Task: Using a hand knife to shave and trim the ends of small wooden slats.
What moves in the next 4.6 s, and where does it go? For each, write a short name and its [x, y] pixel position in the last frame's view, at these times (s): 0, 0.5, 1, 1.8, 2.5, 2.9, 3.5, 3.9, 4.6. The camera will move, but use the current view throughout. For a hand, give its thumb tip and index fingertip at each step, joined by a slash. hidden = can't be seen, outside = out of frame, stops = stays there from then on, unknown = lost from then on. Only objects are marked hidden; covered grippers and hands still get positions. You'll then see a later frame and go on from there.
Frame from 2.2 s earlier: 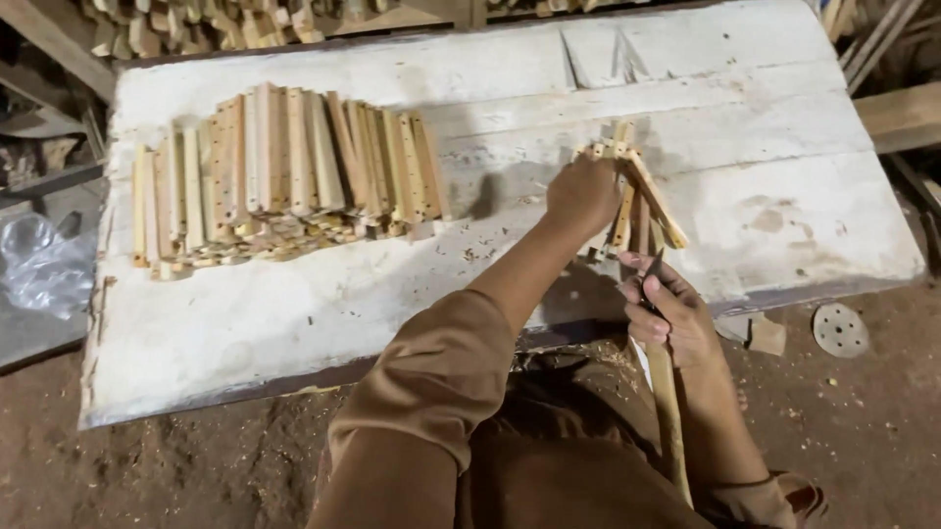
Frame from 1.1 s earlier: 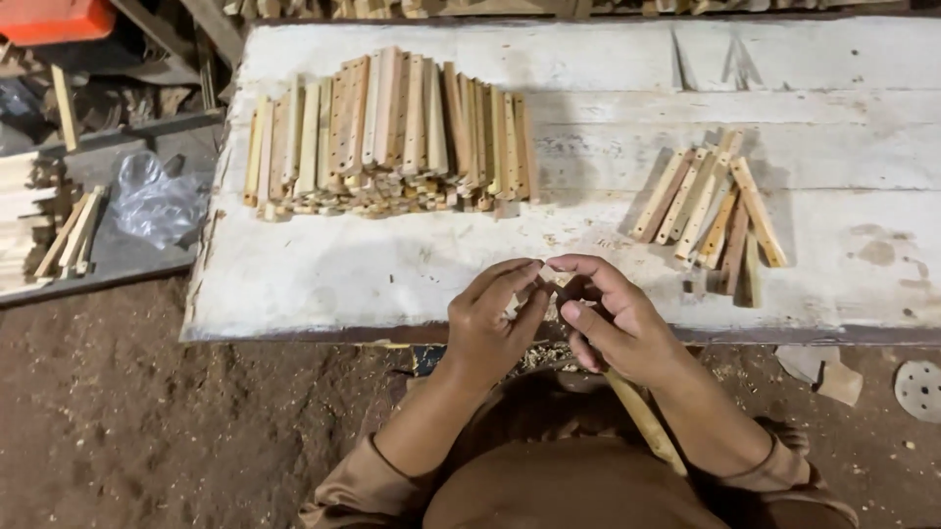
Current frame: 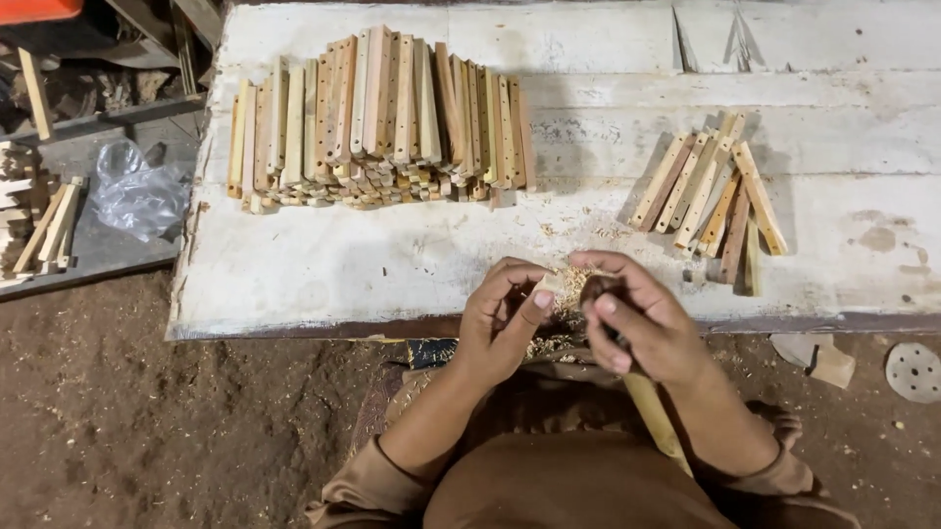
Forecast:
long-handled knife: [638, 384] [617, 389] [619, 379] [609, 387] [610, 385] [638, 372] [598, 393] [602, 388] [627, 376]
pale cream wooden slat: [548, 288] [541, 293] [530, 282] [536, 293] [534, 293] [531, 307] [524, 307] [528, 305] [531, 300]
left hand: [548, 291]/[554, 276] [549, 302]/[539, 296] [513, 279]/[534, 288] [535, 298]/[531, 301] [534, 294]/[531, 302] [517, 302]/[543, 322] [528, 315]/[519, 315] [534, 315]/[524, 315] [492, 297]/[520, 281]
right hand: [599, 293]/[571, 248] [573, 314]/[552, 281] [578, 293]/[551, 255] [563, 316]/[544, 284] [567, 312]/[544, 286] [607, 281]/[585, 244] [552, 327]/[530, 296] [558, 323]/[539, 302] [581, 303]/[567, 286]

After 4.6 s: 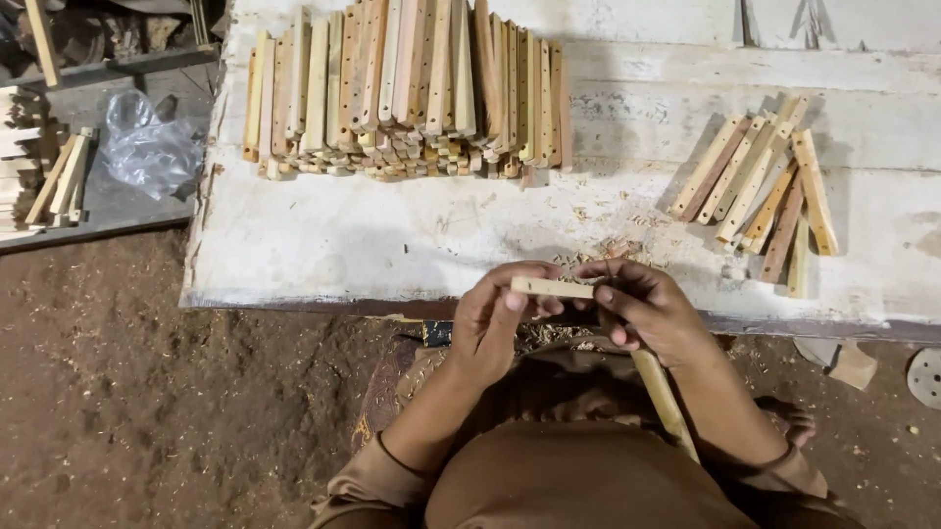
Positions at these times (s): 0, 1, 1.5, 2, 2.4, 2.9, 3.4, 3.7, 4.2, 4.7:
long-handled knife: [648, 370] [638, 386] [649, 381] [669, 367] [641, 390] [632, 393] [673, 359] [632, 384] [627, 392] [640, 380]
pale cream wooden slat: [554, 288] [578, 287] [577, 289] [571, 295] [554, 290] [555, 296] [555, 303] [551, 296] [556, 299] [561, 332]
left hand: [517, 285]/[547, 269] [566, 301]/[582, 272] [576, 304]/[583, 272] [577, 310]/[576, 289] [553, 301]/[555, 303] [561, 307]/[551, 310] [557, 307]/[561, 314] [556, 301]/[568, 305] [558, 306]/[550, 306] [572, 341]/[564, 336]
right hand: [605, 292]/[590, 273] [600, 310]/[582, 273] [615, 304]/[589, 272] [637, 270]/[614, 238] [602, 311]/[573, 269] [592, 317]/[565, 291] [645, 257]/[625, 229] [597, 311]/[568, 279] [583, 321]/[561, 287] [594, 297]/[571, 271]

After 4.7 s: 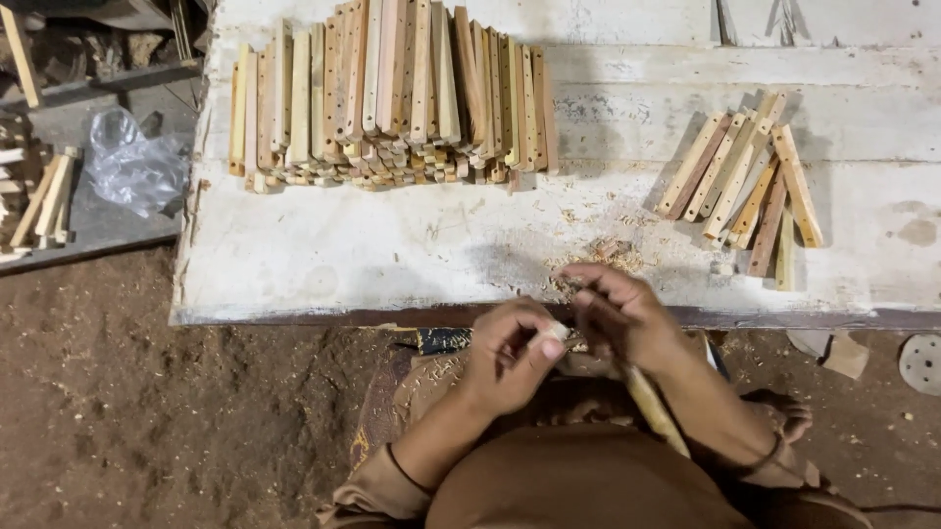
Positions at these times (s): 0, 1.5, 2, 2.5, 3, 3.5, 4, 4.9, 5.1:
long-handled knife: [634, 378] [639, 367] [618, 389] [637, 372] [579, 201] [529, 144] [787, 316] [799, 384] [754, 381]
pale cream wooden slat: [554, 332] [548, 333] [542, 296] [551, 301] [492, 146] [451, 78] [454, 69] stops
orange-tan wooden slat: [797, 185] [797, 185] [797, 185] [797, 185] [797, 185] [797, 185] hidden hidden [642, 234]
left hand: [565, 341]/[557, 337] [552, 331]/[553, 332] [542, 294]/[550, 309] [551, 307]/[561, 308] [502, 231]/[487, 198] [480, 134]/[450, 151] [741, 194]/[731, 201] [819, 152]/[840, 123] [671, 221]/[670, 199]
right hand: [587, 297]/[563, 272] [591, 281]/[571, 256] [575, 323]/[550, 283] [595, 300]/[581, 259] [495, 75]/[503, 15] [445, 14]/outside [789, 191]/[774, 164] [862, 273]/[827, 240] [768, 265]/[742, 231]

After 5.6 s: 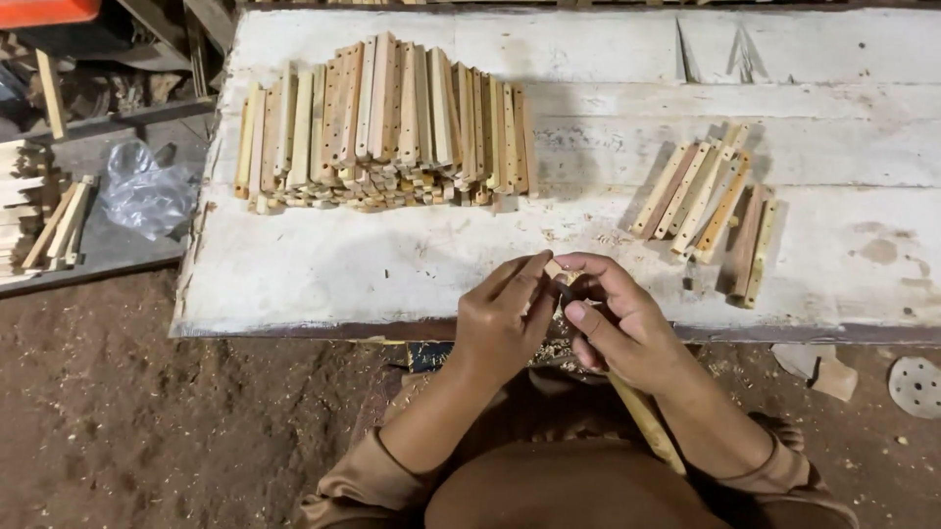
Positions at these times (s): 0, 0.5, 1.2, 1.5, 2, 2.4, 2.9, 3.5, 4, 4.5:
long-handled knife: [620, 384] [633, 373] [625, 389] [619, 393] [641, 374] [622, 389] [609, 391] [608, 384] [644, 371] [598, 389]
orange-tan wooden slat: [548, 275] [569, 270] [561, 290] [554, 297] [560, 313] [543, 290] [539, 296] [538, 289] [529, 312] [527, 293]
left hand: [551, 279]/[549, 255] [568, 279]/[567, 255] [560, 303]/[552, 293] [557, 310]/[545, 303] [564, 313]/[564, 310] [541, 295]/[547, 289] [542, 306]/[538, 307] [540, 294]/[538, 298] [527, 311]/[542, 318] [528, 299]/[535, 308]
right hand: [580, 302]/[565, 261] [597, 292]/[579, 268] [591, 317]/[569, 274] [580, 317]/[559, 283] [607, 279]/[590, 253] [584, 309]/[557, 269] [569, 319]/[551, 291] [570, 310]/[547, 284] [618, 275]/[600, 242] [556, 320]/[534, 286]

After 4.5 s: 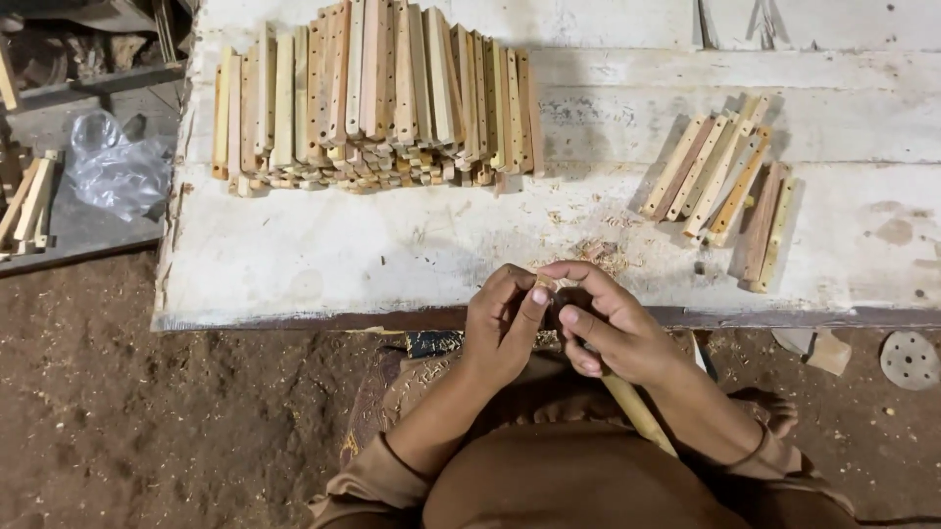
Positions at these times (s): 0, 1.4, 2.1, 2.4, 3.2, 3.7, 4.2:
long-handled knife: [615, 382] [633, 376] [621, 387] [623, 387] [646, 373] [622, 392] [628, 386]
orange-tan wooden slat: [541, 282] [539, 322] [553, 286] [561, 286] [555, 294] [551, 293] [555, 316]
left hand: [542, 288]/[548, 296] [558, 313]/[561, 288] [544, 301]/[550, 270] [548, 303]/[554, 272] [556, 305]/[564, 289] [553, 306]/[550, 304] [563, 321]/[557, 320]
right hand: [570, 308]/[546, 271] [576, 299]/[560, 279] [577, 315]/[561, 275] [583, 313]/[568, 279] [616, 282]/[597, 250] [577, 318]/[556, 278] [582, 298]/[565, 276]

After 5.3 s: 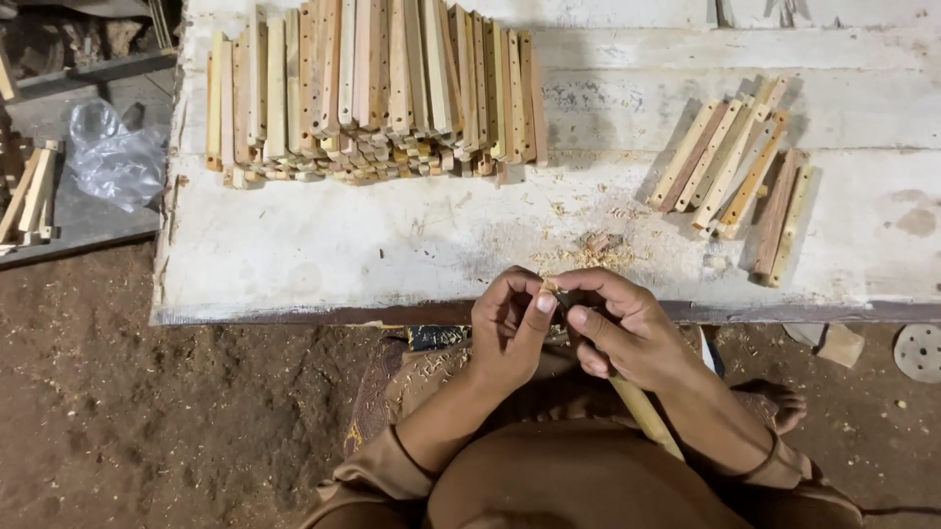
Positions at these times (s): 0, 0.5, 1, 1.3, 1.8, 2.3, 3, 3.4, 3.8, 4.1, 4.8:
long-handled knife: [619, 382] [635, 374] [620, 386] [642, 373] [655, 302] [564, 174] [743, 306] [761, 373] [756, 365] [723, 362] [661, 342]
orange-tan wooden slat: [547, 287] [541, 282] [543, 287] [563, 301] [571, 248] [496, 96] [499, 86] stops
light beige wooden slat: [681, 151] [681, 151] [681, 151] [681, 151] [681, 151] [681, 151] [681, 151] [696, 147] [714, 142] [601, 203] [512, 223]
left hand: [548, 298]/[548, 306] [528, 279]/[560, 285] [545, 293]/[551, 301] [563, 303]/[573, 306] [556, 298]/[550, 267] [504, 169]/[502, 158] [632, 225]/[615, 223] [720, 135]/[690, 124] [740, 116]/[716, 112] [626, 212]/[617, 199] [530, 229]/[520, 227]
right hand: [578, 311]/[558, 287] [601, 286]/[573, 251] [573, 311]/[551, 281] [597, 275]/[580, 246] [593, 203]/[600, 156] [490, 37]/[497, 6] [707, 185]/[698, 134] [761, 265]/[740, 232] [768, 251]/[729, 228] [697, 261]/[670, 232] [621, 236]/[604, 223]

